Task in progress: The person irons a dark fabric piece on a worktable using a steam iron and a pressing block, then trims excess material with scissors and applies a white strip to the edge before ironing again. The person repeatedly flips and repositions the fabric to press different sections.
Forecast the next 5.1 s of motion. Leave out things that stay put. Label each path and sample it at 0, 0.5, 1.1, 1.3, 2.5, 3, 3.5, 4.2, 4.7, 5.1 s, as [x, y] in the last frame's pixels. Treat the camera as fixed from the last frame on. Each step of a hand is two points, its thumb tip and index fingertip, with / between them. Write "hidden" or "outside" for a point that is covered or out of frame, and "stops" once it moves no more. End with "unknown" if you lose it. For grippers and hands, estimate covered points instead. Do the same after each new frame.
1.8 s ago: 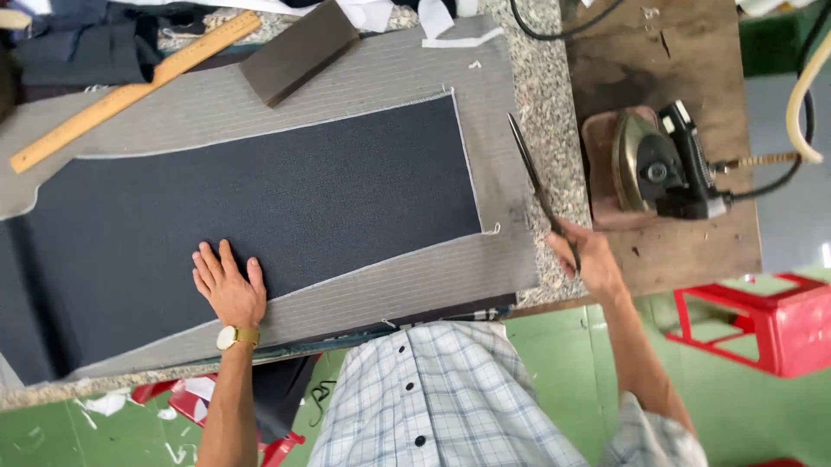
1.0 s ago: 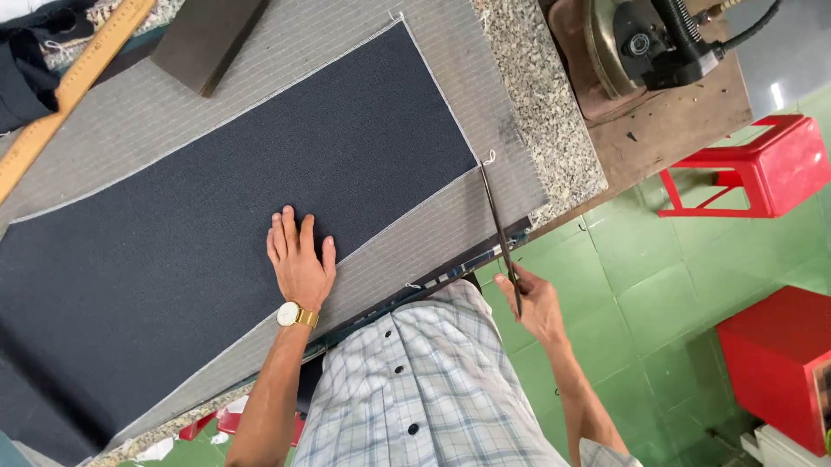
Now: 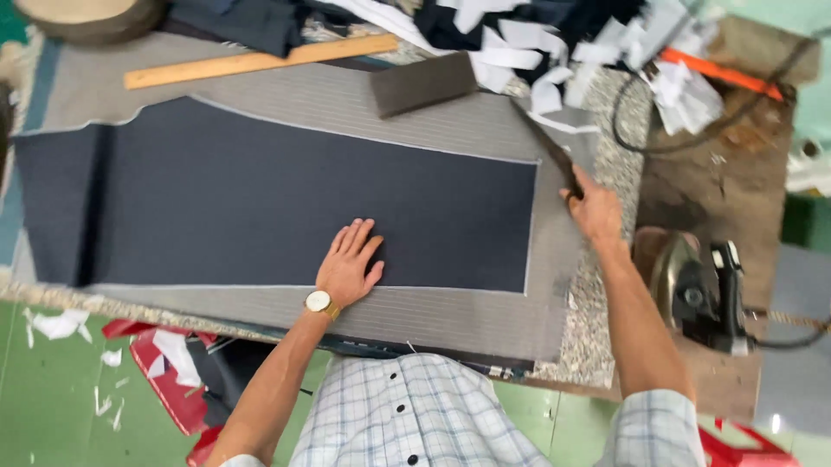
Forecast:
dark navy fabric piece: [273, 208] [273, 208] [294, 207] [313, 222] [290, 219] [290, 219] [290, 219] [290, 219] [282, 241] [273, 221]
large tailor's scissors: [557, 153] [546, 126] stops
steam iron with black handle: [697, 293] [697, 293] [697, 293] [697, 293] [697, 293] [692, 283] [689, 286] [338, 272] [227, 196] [204, 125]
left hand: [384, 261]/[382, 236] [378, 264]/[378, 238] [377, 263]/[368, 228] [325, 259]/[316, 229] [253, 195]/[236, 166] [373, 257]/[364, 229] [372, 259]/[359, 231] [169, 257]/[143, 242] [69, 147]/[34, 119] [81, 142]/[79, 142]
right hand: [564, 190]/[575, 168] [556, 172]/[570, 167] [523, 246]/[532, 250] [552, 271]/[569, 274] [503, 274]/[523, 255] [696, 287]/[734, 269] [686, 255]/[708, 251] [271, 293]/[305, 270] [131, 210]/[178, 186] [110, 100]/[162, 106]

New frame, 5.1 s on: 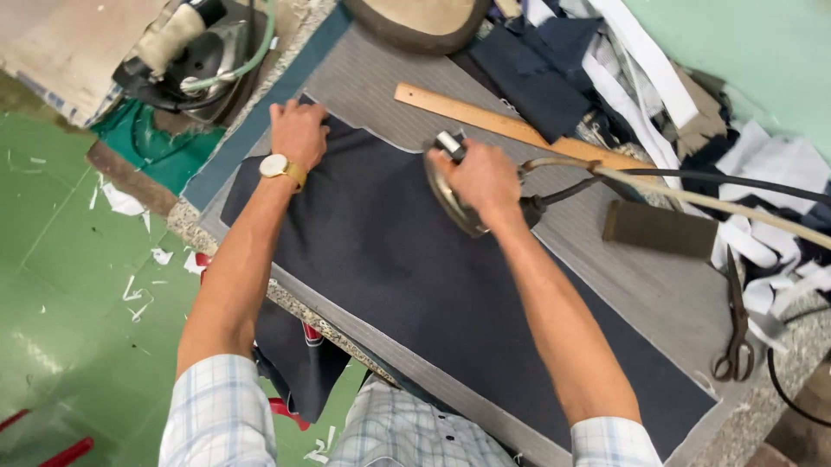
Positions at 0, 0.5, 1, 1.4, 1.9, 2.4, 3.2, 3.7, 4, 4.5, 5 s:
steam iron with black handle: [470, 192] [458, 211] [444, 177] [515, 226] [463, 290] [350, 205] [371, 294] [574, 399] [711, 441] outside [656, 445]
left hand: [322, 127]/[321, 126] [321, 124]/[318, 115] [337, 160]/[330, 134] [297, 255]/[283, 236] [298, 250]/[281, 226] [293, 246]/[274, 223] [290, 249]/[277, 227] [371, 272]/[359, 247] [387, 278]/[372, 255] [384, 280]/[370, 257] [377, 277]/[363, 255]
right hand: [429, 153]/[457, 169] [400, 216]/[423, 216] [396, 144]/[422, 158] [487, 181]/[507, 206] [431, 269]/[460, 271] [320, 185]/[352, 191] [321, 279]/[346, 269] [487, 336]/[502, 336] [666, 362]/[664, 373] [736, 429]/[730, 449] [568, 343]/[576, 338]

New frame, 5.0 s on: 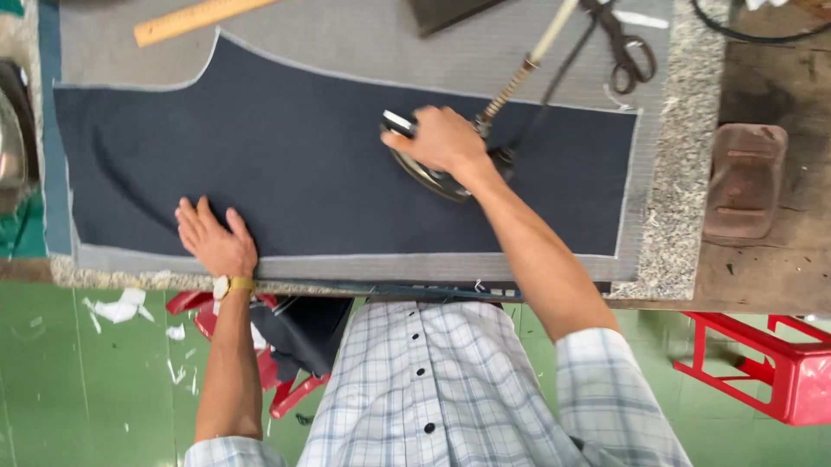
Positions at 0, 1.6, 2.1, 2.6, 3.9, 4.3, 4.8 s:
dark navy fabric piece: [318, 169] [318, 169] [318, 169] [337, 171] [487, 178] [446, 207] [403, 9]
steam iron with black handle: [444, 158] [722, 264] [741, 219] [759, 175] [778, 173] stops
left hand: [232, 210]/[202, 198] [253, 222]/[229, 220] [240, 285]/[234, 285] [190, 237]/[185, 269] [398, 248]/[406, 223] [365, 236]/[360, 200] [100, 57]/outside
right hand: [386, 141]/[414, 138] [729, 213]/[738, 241] unknown

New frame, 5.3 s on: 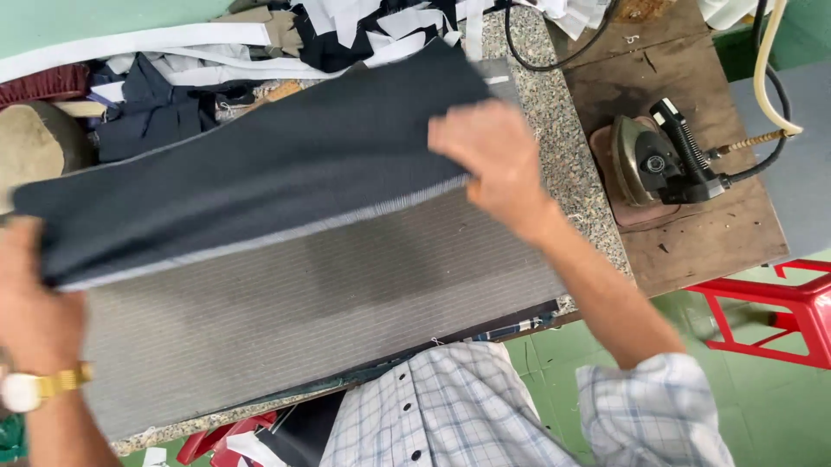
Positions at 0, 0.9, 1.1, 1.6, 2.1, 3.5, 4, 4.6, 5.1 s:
dark navy fabric piece: [260, 169] [270, 258] stops
narrow white strip: [497, 79] [497, 79] [469, 87] [512, 84] [544, 208] [472, 227] [453, 216] [444, 271] [437, 283]
left hand: [60, 288]/[35, 219] [325, 289]/[299, 267] [341, 281]/[318, 262] [373, 244]/[354, 220] [439, 208]/[427, 177] [443, 273]/[435, 233] [379, 289]/[362, 253] [434, 281]/[437, 275] [420, 295]/[426, 295]
right hand: [482, 139]/[432, 139] [488, 91]/[478, 82] [480, 88]/[479, 81] [524, 92]/[527, 84] [556, 214]/[553, 216] [440, 280]/[456, 234] [419, 266]/[435, 222] [451, 241]/[442, 264] [454, 286]/[450, 278]

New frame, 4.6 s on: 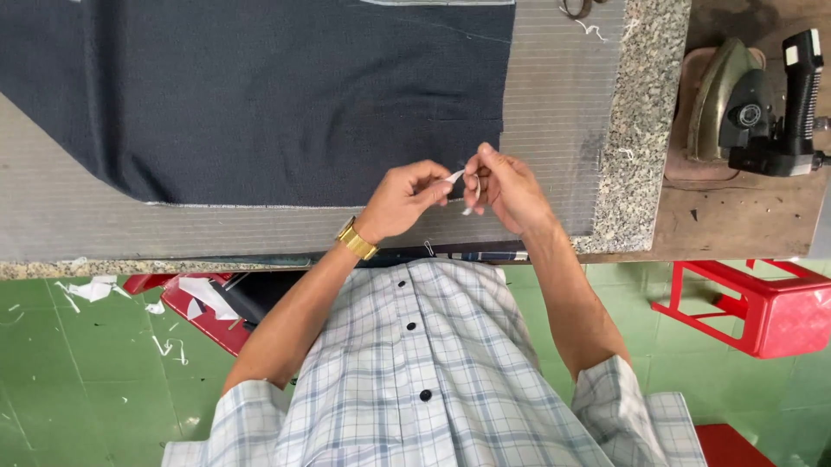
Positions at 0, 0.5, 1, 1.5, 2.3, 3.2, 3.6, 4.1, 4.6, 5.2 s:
narrow white strip: [465, 179] [450, 191] [453, 188] [443, 182] [422, 175] [435, 189] stops
left hand: [450, 188]/[456, 181] [426, 199]/[432, 200] [426, 203]/[427, 206] [444, 200]/[449, 197] [412, 174]/[412, 175] [399, 210]/[404, 195] [417, 223]/[413, 190] [413, 222]/[390, 188] [430, 220]/[405, 192] [430, 220]/[409, 190]
right hand: [486, 144]/[465, 169] [470, 200]/[468, 188] [480, 174]/[475, 177] [491, 158]/[457, 179] [459, 196]/[456, 197] [476, 188]/[477, 189] [493, 175]/[500, 167] [497, 209]/[498, 188] [475, 215]/[470, 187] [479, 216]/[476, 187]

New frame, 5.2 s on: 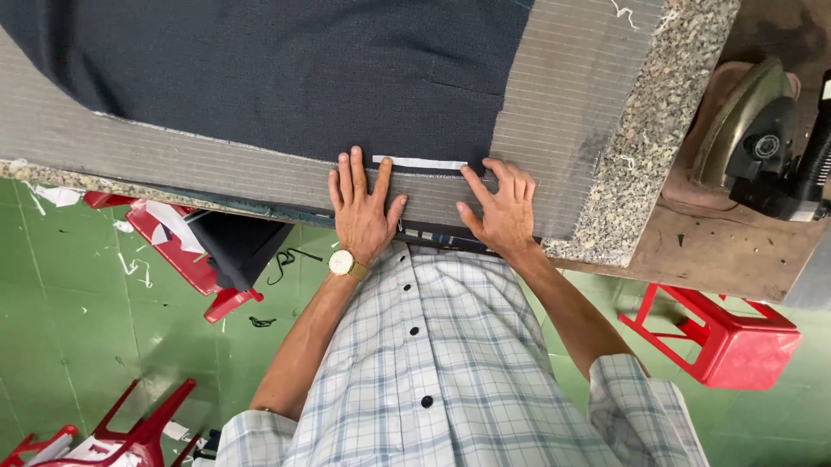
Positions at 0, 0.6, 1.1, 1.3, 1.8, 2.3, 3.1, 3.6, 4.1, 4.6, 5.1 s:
steam iron with black handle: [763, 143] [763, 143] [763, 143] [763, 143] [763, 143] [763, 143] [763, 143] [763, 143] [762, 148] [768, 167] [626, 216]
left hand: [406, 194]/[388, 158] [406, 193]/[389, 157] [405, 193]/[390, 158] [405, 193]/[391, 158] [404, 194]/[390, 158] [405, 194]/[389, 159] [387, 196]/[375, 158] [333, 194]/[304, 159] [296, 205]/[263, 176] stops
right hand: [457, 201]/[461, 168] [459, 197]/[457, 167] [460, 198]/[462, 167] [460, 198]/[458, 169] [462, 196]/[459, 170] [462, 195]/[458, 169] [462, 196]/[459, 171] [604, 154]/[629, 127] [798, 103]/outside [801, 118]/[819, 121] [596, 202]/[613, 164]

